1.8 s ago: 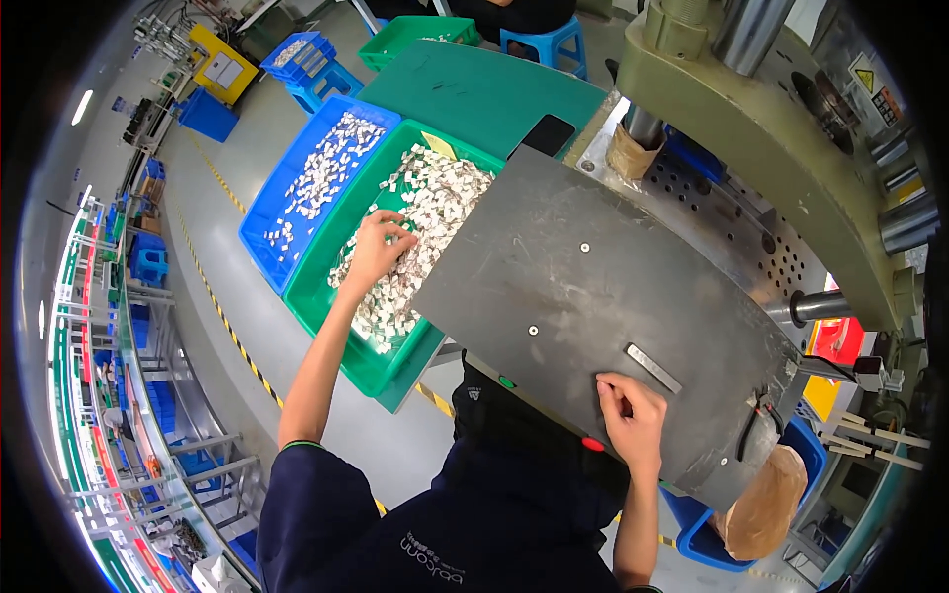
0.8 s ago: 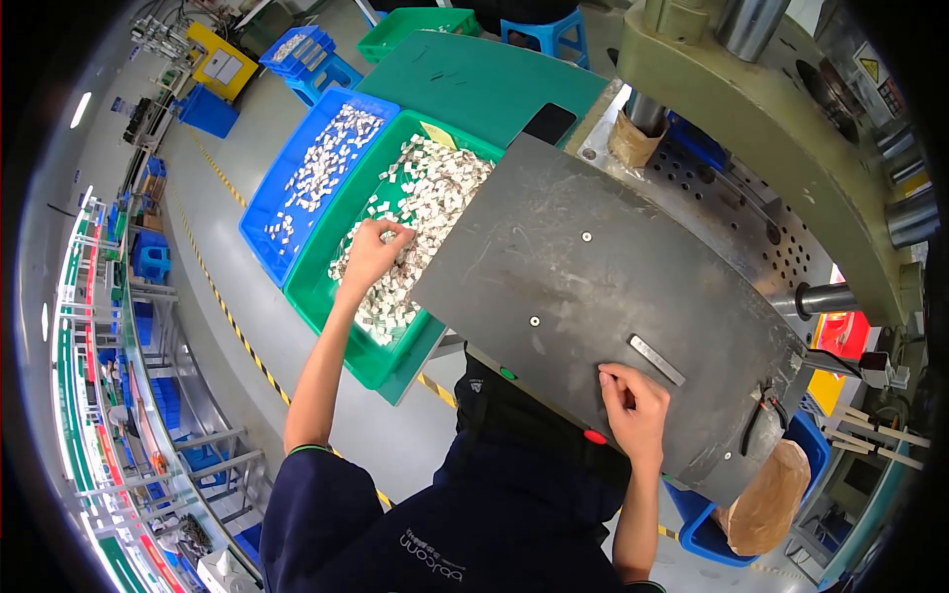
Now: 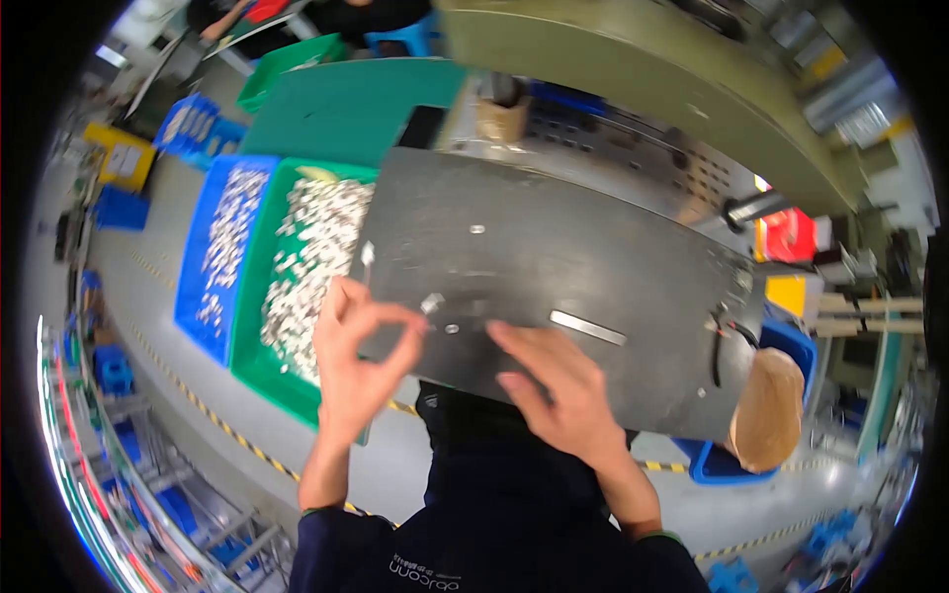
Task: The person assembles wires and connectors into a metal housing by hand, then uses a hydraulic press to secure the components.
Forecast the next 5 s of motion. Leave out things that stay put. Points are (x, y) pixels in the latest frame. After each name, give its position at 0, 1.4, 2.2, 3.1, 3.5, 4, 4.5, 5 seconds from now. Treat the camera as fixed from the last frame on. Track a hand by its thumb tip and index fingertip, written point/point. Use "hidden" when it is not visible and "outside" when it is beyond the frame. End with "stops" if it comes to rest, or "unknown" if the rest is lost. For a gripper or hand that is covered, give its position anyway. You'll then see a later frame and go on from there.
flat metal bar: (589, 328) (597, 324) (577, 332) (591, 322) (589, 321) (588, 319) (588, 328) (589, 244)
short wire with white connectors: hidden (600, 369) (587, 362) (597, 358) (594, 355) (587, 354) (576, 360) (582, 273)
short wire with white connectors: hidden (617, 292) (621, 292) (622, 335) (614, 330) (607, 330) (604, 354) (606, 308)
left hand: (409, 327)/(402, 316) (574, 339)/(574, 323) (575, 342)/(568, 327) (580, 334)/(568, 325) (578, 333)/(567, 326) (573, 329)/(565, 321) (587, 335)/(587, 319) (590, 254)/(585, 238)
right hand: (506, 373)/(498, 332) (605, 348)/(610, 335) (611, 286)/(627, 281) (629, 347)/(628, 336) (623, 341)/(622, 331) (613, 340)/(613, 324) (596, 339)/(598, 320) (598, 255)/(600, 234)

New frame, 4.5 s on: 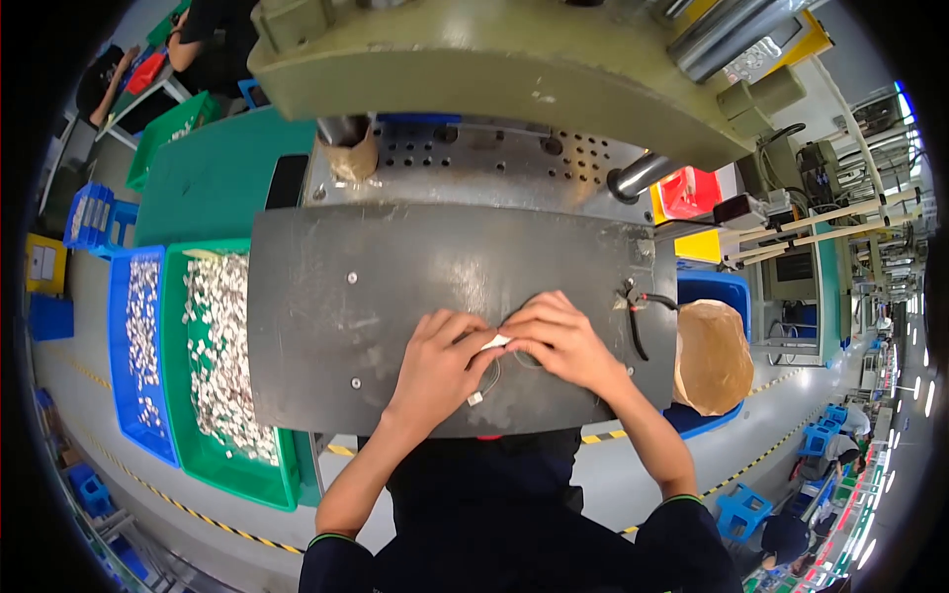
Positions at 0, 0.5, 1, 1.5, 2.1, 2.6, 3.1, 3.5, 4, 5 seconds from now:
flat metal bar: (497, 341) (478, 257) (494, 253) (485, 246) (487, 248) (487, 248) (490, 251) (492, 251) (498, 238) (488, 236)
short wire with white connectors: (494, 375) (479, 288) (481, 274) (473, 257) (458, 259) (448, 263) (474, 261) (476, 261) (483, 249) (453, 249)
short wire with white connectors: (522, 360) (513, 314) (504, 269) (504, 257) (518, 263) (526, 261) (508, 261) (509, 261) (514, 248) (521, 244)
left hand: (498, 349)/(494, 334) (482, 267)/(473, 252) (479, 273)/(468, 255) (471, 266)/(467, 259) (456, 266)/(456, 260) (436, 270)/(430, 267) (472, 271)/(471, 261) (475, 266)/(474, 260) (480, 259)/(475, 253) (454, 307)/(454, 280)
right hand: (509, 349)/(505, 331) (490, 265)/(487, 244) (509, 274)/(510, 257) (505, 268)/(508, 259) (522, 271)/(524, 261) (538, 267)/(542, 257) (509, 272)/(513, 259) (508, 268)/(511, 257) (507, 254)/(516, 236) (506, 261)/(541, 217)

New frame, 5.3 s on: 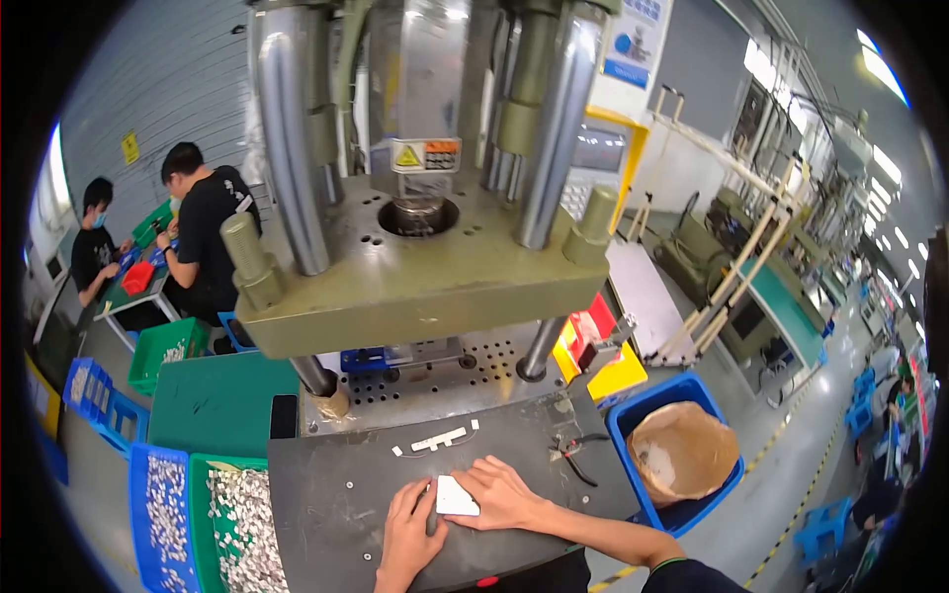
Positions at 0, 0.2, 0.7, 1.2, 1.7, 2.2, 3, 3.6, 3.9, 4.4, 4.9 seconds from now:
flat metal bar: (437, 439) (437, 439) (437, 439) (437, 439) (437, 439) (444, 442) (455, 483) stops
flat metal bar: hidden hidden (463, 489) (461, 478) (459, 509) (468, 523) stops
short wire with white connectors: (414, 455) (414, 455) (414, 455) (414, 455) (414, 455) (435, 451) (439, 490) hidden hidden hidden hidden
short wire with white connectors: (464, 437) (464, 437) (464, 437) (464, 437) (464, 437) (454, 446) (470, 485) hidden hidden hidden hidden
short wire with white connectors: hidden hidden (490, 488) (484, 500) (477, 512) (495, 524) stops
square metal mold lid: (457, 495) (458, 498) (515, 435) (528, 429) stops
grooved metal mold base: (449, 507) (451, 510) (458, 495) (458, 485) (452, 475) stops
left hand: (443, 523)/(436, 488) (441, 525)/(434, 490) (457, 515)/(439, 483) (434, 501)/(438, 475) (431, 525)/(436, 514) (420, 459)/(425, 447) (437, 499)/(443, 482) (443, 499)/(454, 483) (454, 509)/(464, 494) stops
right hand: (449, 516)/(453, 477) (450, 519)/(450, 480) (505, 455)/(521, 420) (485, 479)/(470, 461) (488, 509)/(476, 495) (471, 443)/(459, 430) (482, 493)/(467, 478) (483, 489)/(463, 472) stops

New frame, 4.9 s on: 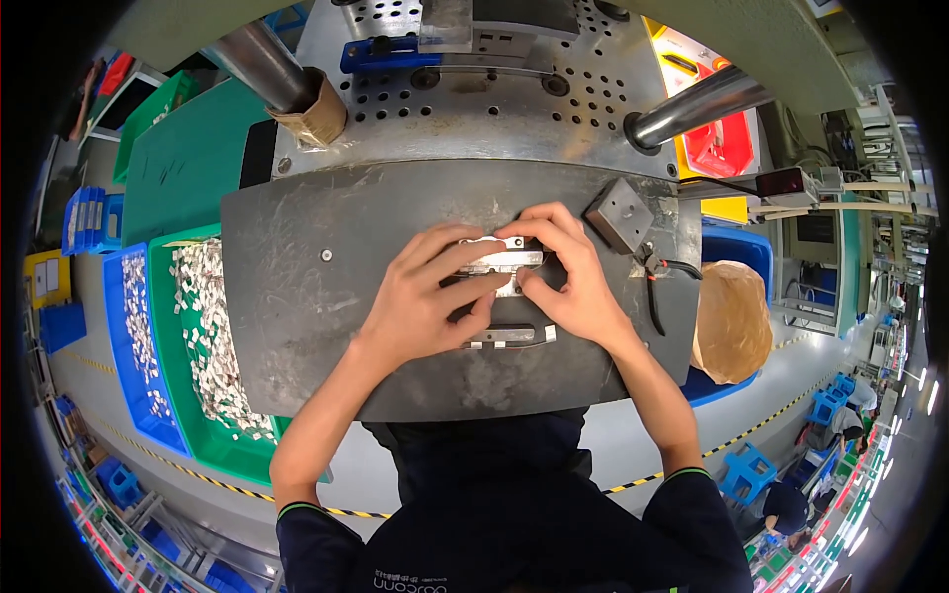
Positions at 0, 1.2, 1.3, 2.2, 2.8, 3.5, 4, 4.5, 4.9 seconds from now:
flat metal bar: (501, 259) (489, 232) (493, 230) (489, 238) (489, 238) (489, 238) (489, 238) hidden hidden
square metal mold lid: (620, 215) (620, 215) (620, 215) (595, 264) (563, 364) (505, 383) (510, 349) (498, 243) (506, 240)
grooved metal mold base: (492, 270) (492, 270) (492, 270) (492, 270) (492, 270) (492, 270) (492, 270) (475, 261) (498, 259)
black-handled cutting pliers: (658, 277) (658, 277) (658, 277) (650, 311) (691, 308) (639, 275) stops
left hand: (476, 290)/(498, 276) (467, 240)/(471, 221) (464, 237)/(467, 216) (599, 291)/(587, 243) (562, 373)/(537, 340) (506, 405)/(513, 357) (500, 373)/(490, 323) (490, 282)/(492, 219) (487, 271)/(495, 212)
right hand: (528, 275)/(505, 236) (496, 244)/(493, 221) (513, 249)/(516, 203) (647, 331)/(627, 340) (672, 332)/(668, 342) (638, 299)/(648, 284) (529, 375)/(513, 344) (518, 282)/(498, 234) (514, 275)/(518, 216)

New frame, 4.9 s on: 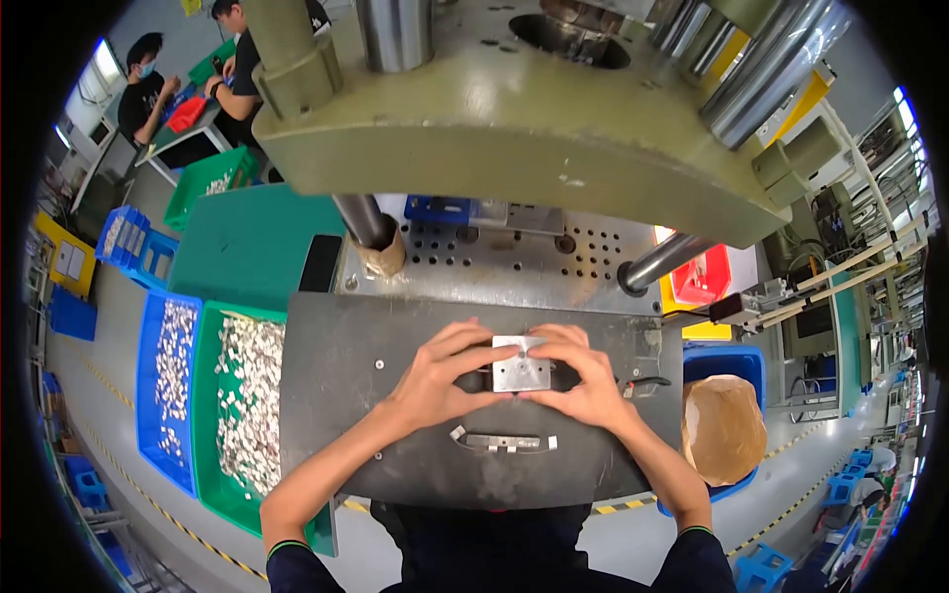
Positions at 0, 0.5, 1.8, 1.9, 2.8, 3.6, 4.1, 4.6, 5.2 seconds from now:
short wire with white connectors: (472, 446) (472, 446) (472, 446) (472, 446) (472, 446) (472, 446) (476, 441) (468, 480) hidden
short wire with white connectors: (535, 449) (535, 449) (535, 449) (535, 449) (535, 449) (535, 449) (532, 444) (498, 467) hidden
square metal mold lid: (520, 363) (528, 216) (527, 196) (525, 195) hidden hidden hidden hidden hidden
grooved metal mold base: (515, 377) (528, 222) hidden hidden hidden hidden hidden hidden hidden
left hand: (504, 387)/(514, 341) (536, 202)/(534, 168) (492, 344)/(502, 333) (482, 390)/(494, 374) (394, 499)/(395, 502) (481, 458)/(481, 453) (473, 448)/(474, 445) (476, 483)/(475, 475) (187, 391)/(176, 381)
right hand: (525, 391)/(531, 345) (549, 203)/(554, 179) (542, 180)/(543, 161) (560, 240)/(561, 212) (592, 501)/(589, 507) (519, 459)/(521, 457) (527, 450)/(528, 446) (492, 474)/(491, 475) (482, 460)/(479, 456)

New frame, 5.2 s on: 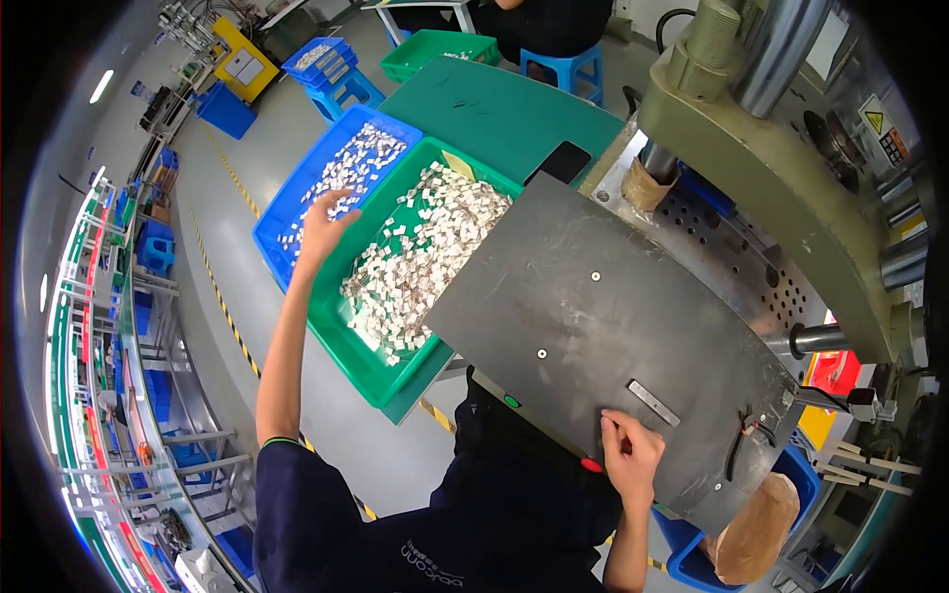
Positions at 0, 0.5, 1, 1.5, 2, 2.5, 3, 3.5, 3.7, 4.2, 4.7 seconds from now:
short wire with white connectors: hidden hidden hidden hidden hidden (548, 333) (656, 407) (651, 451) (644, 448) (635, 446) (636, 432)
short wire with white connectors: hidden hidden hidden hidden hidden (524, 309) (612, 344) (680, 370) stops
left hand: (353, 206)/(345, 193) (405, 235)/(405, 233) (405, 244)/(412, 239) (426, 259)/(423, 258) (410, 242)/(406, 242) (529, 334)/(529, 324) (642, 429)/(654, 413) (619, 403)/(638, 388) (626, 410)/(640, 396) (633, 413)/(640, 404) (632, 413)/(634, 401)
right hand: (605, 419)/(607, 414) (600, 419)/(602, 414) (601, 419)/(602, 415) (599, 418)/(601, 413) (598, 419)/(600, 414) (564, 381)/(574, 345) (664, 409)/(670, 403) (670, 437)/(672, 423) (656, 431)/(660, 424) (654, 421)/(664, 419) (697, 400)/(709, 397)

